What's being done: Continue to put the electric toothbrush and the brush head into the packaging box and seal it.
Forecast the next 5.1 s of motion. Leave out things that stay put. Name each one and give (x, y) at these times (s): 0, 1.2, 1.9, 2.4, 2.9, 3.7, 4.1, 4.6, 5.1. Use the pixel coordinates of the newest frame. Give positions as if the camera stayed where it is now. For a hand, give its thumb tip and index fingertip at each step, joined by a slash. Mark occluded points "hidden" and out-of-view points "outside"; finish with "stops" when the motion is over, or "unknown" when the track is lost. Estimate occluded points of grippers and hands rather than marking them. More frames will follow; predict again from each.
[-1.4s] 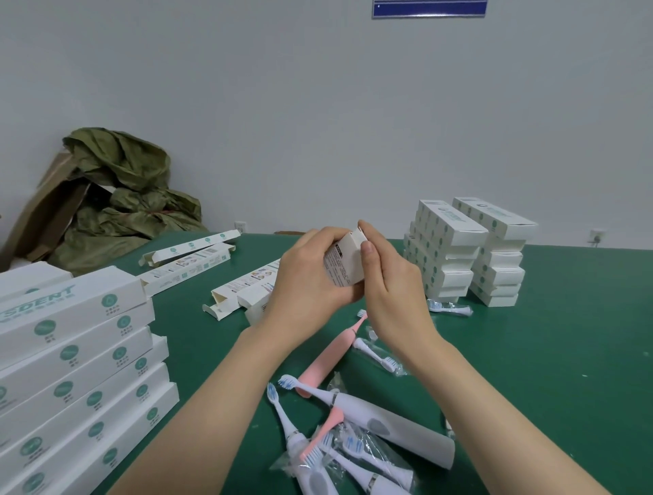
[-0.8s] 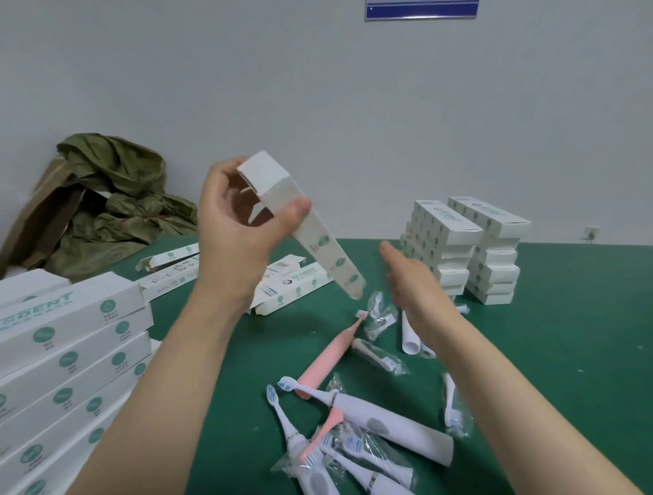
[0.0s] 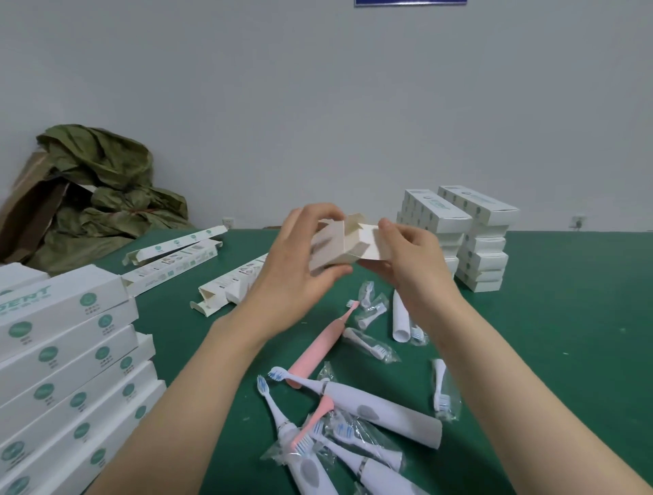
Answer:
white toothbrush packaging box: (335, 245) (319, 287) (303, 238) (247, 291) (305, 266) (289, 282) (301, 287) (304, 284) (298, 282)
pink electric toothbrush: (320, 347) (320, 347) (314, 352) (411, 205) (339, 255) (311, 275) (317, 285) hidden hidden
pink brush head in clear wrapper: (310, 423) (310, 423) (310, 423) (310, 423) (310, 423) (332, 340) (373, 238) (340, 246) (331, 261)
left hand: (346, 265)/(347, 217) (354, 216)/(354, 228) (322, 246)/(315, 217) (304, 272)/(298, 247) (343, 268)/(340, 242) (323, 280)/(319, 246) (331, 292)/(326, 263) (344, 290)/(339, 254) (342, 288)/(333, 239)
right hand: (381, 220)/(362, 231) (369, 226)/(351, 227) (320, 350)/(297, 353) (423, 204)/(492, 160) (346, 243)/(346, 219) (324, 354)/(328, 346) (366, 239)/(386, 209) (343, 240)/(347, 203) (330, 261)/(323, 256)

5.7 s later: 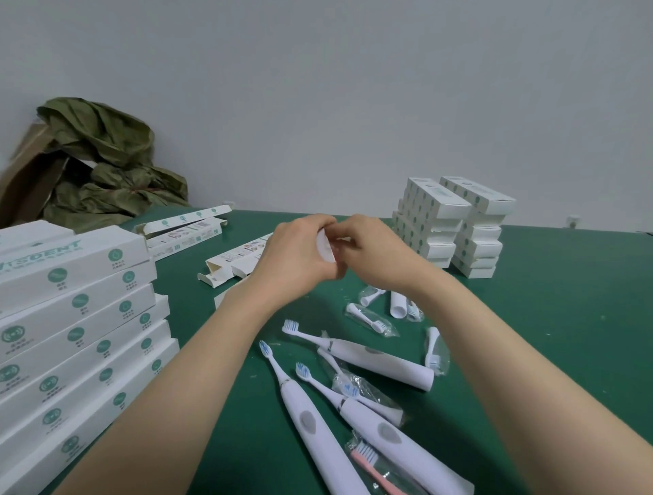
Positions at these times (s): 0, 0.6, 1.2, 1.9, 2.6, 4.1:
white toothbrush packaging box: (306, 259) (306, 271) (325, 251) (327, 248) (332, 252) (331, 242)
pink electric toothbrush: hidden (337, 265) (342, 248) hidden hidden hidden
pink brush head in clear wrapper: (377, 473) (392, 483) (370, 217) (356, 218) (347, 233) hidden
left hand: (341, 262)/(343, 236) (343, 279)/(338, 237) (357, 260)/(345, 207) (367, 258)/(356, 205) (362, 259)/(362, 217) (358, 236)/(355, 232)
right hand: (341, 242)/(321, 252) (359, 482)/(342, 442) (384, 202)/(394, 195) (363, 205)/(374, 205) (354, 221)/(350, 217) (358, 211)/(333, 207)

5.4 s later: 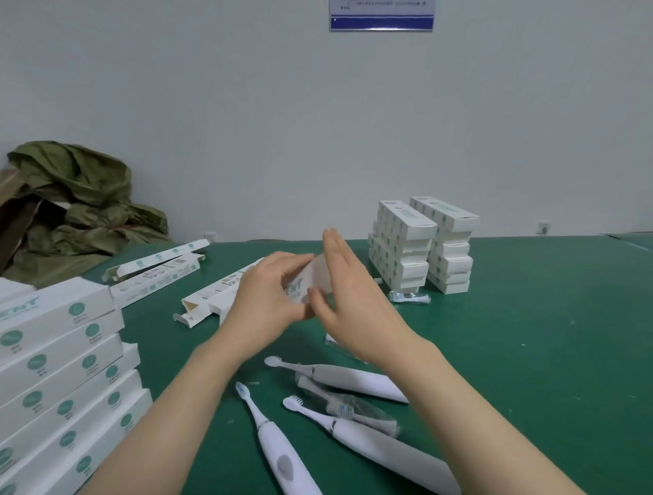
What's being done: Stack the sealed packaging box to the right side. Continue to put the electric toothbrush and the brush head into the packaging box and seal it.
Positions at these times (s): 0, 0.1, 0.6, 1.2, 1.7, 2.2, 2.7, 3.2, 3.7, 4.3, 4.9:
white toothbrush packaging box: (304, 284) (304, 287) (409, 175) (413, 196) (410, 204) stops
white toothbrush packaging box: (225, 301) (225, 301) (225, 301) (225, 301) (270, 281) (291, 290) (285, 247) (287, 236) (286, 244) (279, 247) (284, 217)
left hand: (321, 300)/(322, 254) (315, 309)/(316, 258) (297, 319)/(295, 303) (291, 338)/(290, 331) (251, 303)/(237, 287) (260, 300)/(262, 281) (311, 243)/(301, 214) (317, 258)/(303, 218) (330, 257)/(312, 211) (318, 261)/(314, 237) (272, 259)/(246, 199)
right hand: (310, 281)/(323, 225) (306, 299)/(314, 231) (412, 187)/(443, 175) (412, 204)/(449, 186) (339, 327)/(339, 313) (346, 307)/(338, 287) (271, 278)/(283, 258) (332, 253)/(301, 233) (309, 235)/(297, 209) (306, 235)/(311, 204) (350, 236)/(351, 257)

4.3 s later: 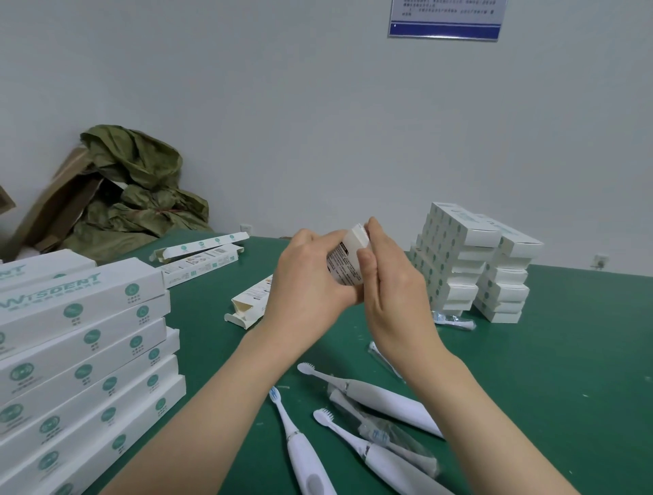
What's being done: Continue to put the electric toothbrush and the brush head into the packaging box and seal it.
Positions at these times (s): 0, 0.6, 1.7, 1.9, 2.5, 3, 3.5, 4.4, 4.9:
white toothbrush packaging box: (344, 261) (346, 234) (365, 266) (360, 265) (357, 265) (302, 273) (302, 300) (321, 315) (312, 324)
white electric toothbrush: (377, 399) (377, 399) (377, 399) (377, 399) (377, 399) (386, 406) (456, 251) (358, 276) hidden
white brush head in clear wrapper: (404, 451) (404, 451) (404, 451) (404, 451) (404, 451) (404, 451) (404, 451) (404, 451) (417, 429)
left hand: (367, 275)/(364, 249) (323, 269)/(303, 203) (364, 243)/(358, 275) (383, 270)/(373, 273) (372, 278)/(361, 238) (320, 268)/(317, 237) (338, 291)/(337, 264) (372, 276)/(368, 243) (361, 284)/(360, 253)
right hand: (361, 247)/(365, 214) (400, 251)/(397, 273) (381, 242)/(364, 265) (390, 236)/(377, 269) (387, 240)/(365, 259) (418, 442)/(422, 414) (489, 223)/(508, 208) (401, 254)/(388, 247) (394, 405)/(393, 384)

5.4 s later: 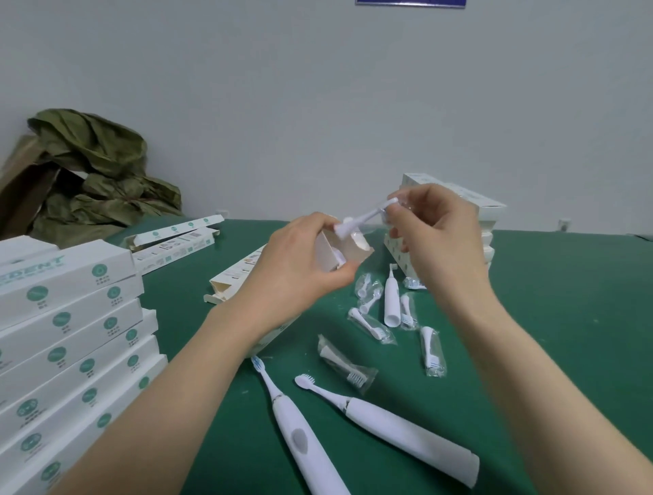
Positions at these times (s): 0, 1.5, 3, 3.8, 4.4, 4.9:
white toothbrush packaging box: (308, 278) (305, 262) (326, 266) (326, 263) (329, 248) (335, 259)
white brush head in clear wrapper: (346, 364) (346, 364) (357, 233) hidden hidden hidden
left hand: (357, 261)/(347, 231) (346, 256)/(323, 209) (372, 273)/(365, 230) (380, 265)/(352, 201) (365, 240)/(356, 227) (369, 279)/(347, 238)
right hand: (391, 201)/(387, 201) (351, 254)/(364, 240) (363, 229)/(368, 208) (379, 229)/(380, 201) (361, 213)/(333, 234) (369, 238)/(348, 217)

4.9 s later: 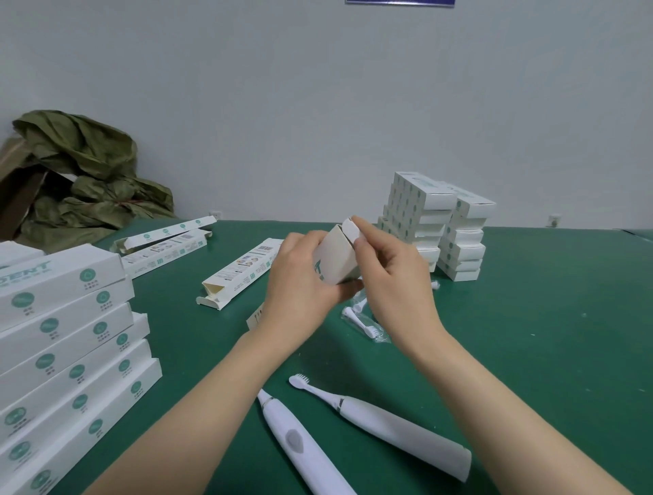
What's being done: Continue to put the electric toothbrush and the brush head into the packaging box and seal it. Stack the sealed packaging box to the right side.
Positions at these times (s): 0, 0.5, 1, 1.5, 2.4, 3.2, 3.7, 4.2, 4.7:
white toothbrush packaging box: (326, 261) (326, 252) (320, 302) (347, 240) (343, 228) hidden hidden hidden hidden
white toothbrush packaging box: (243, 272) (243, 272) (243, 272) (251, 260) (275, 202) (319, 225) (294, 214) (298, 218) (301, 224)
left hand: (361, 280)/(338, 240) (345, 263)/(338, 247) (317, 338)/(301, 277) (246, 286)/(221, 272) (276, 231)/(257, 182) (277, 283)/(271, 245) (321, 247)/(329, 196) (314, 235)/(311, 202) (339, 272)/(316, 206)
right hand: (359, 239)/(338, 219) (336, 248)/(344, 211) (321, 321)/(336, 284) (338, 240)/(372, 225) (319, 260)/(322, 230) (337, 226)/(327, 221) (298, 246)/(297, 215) (316, 198)/(290, 203) (322, 210)/(307, 182)

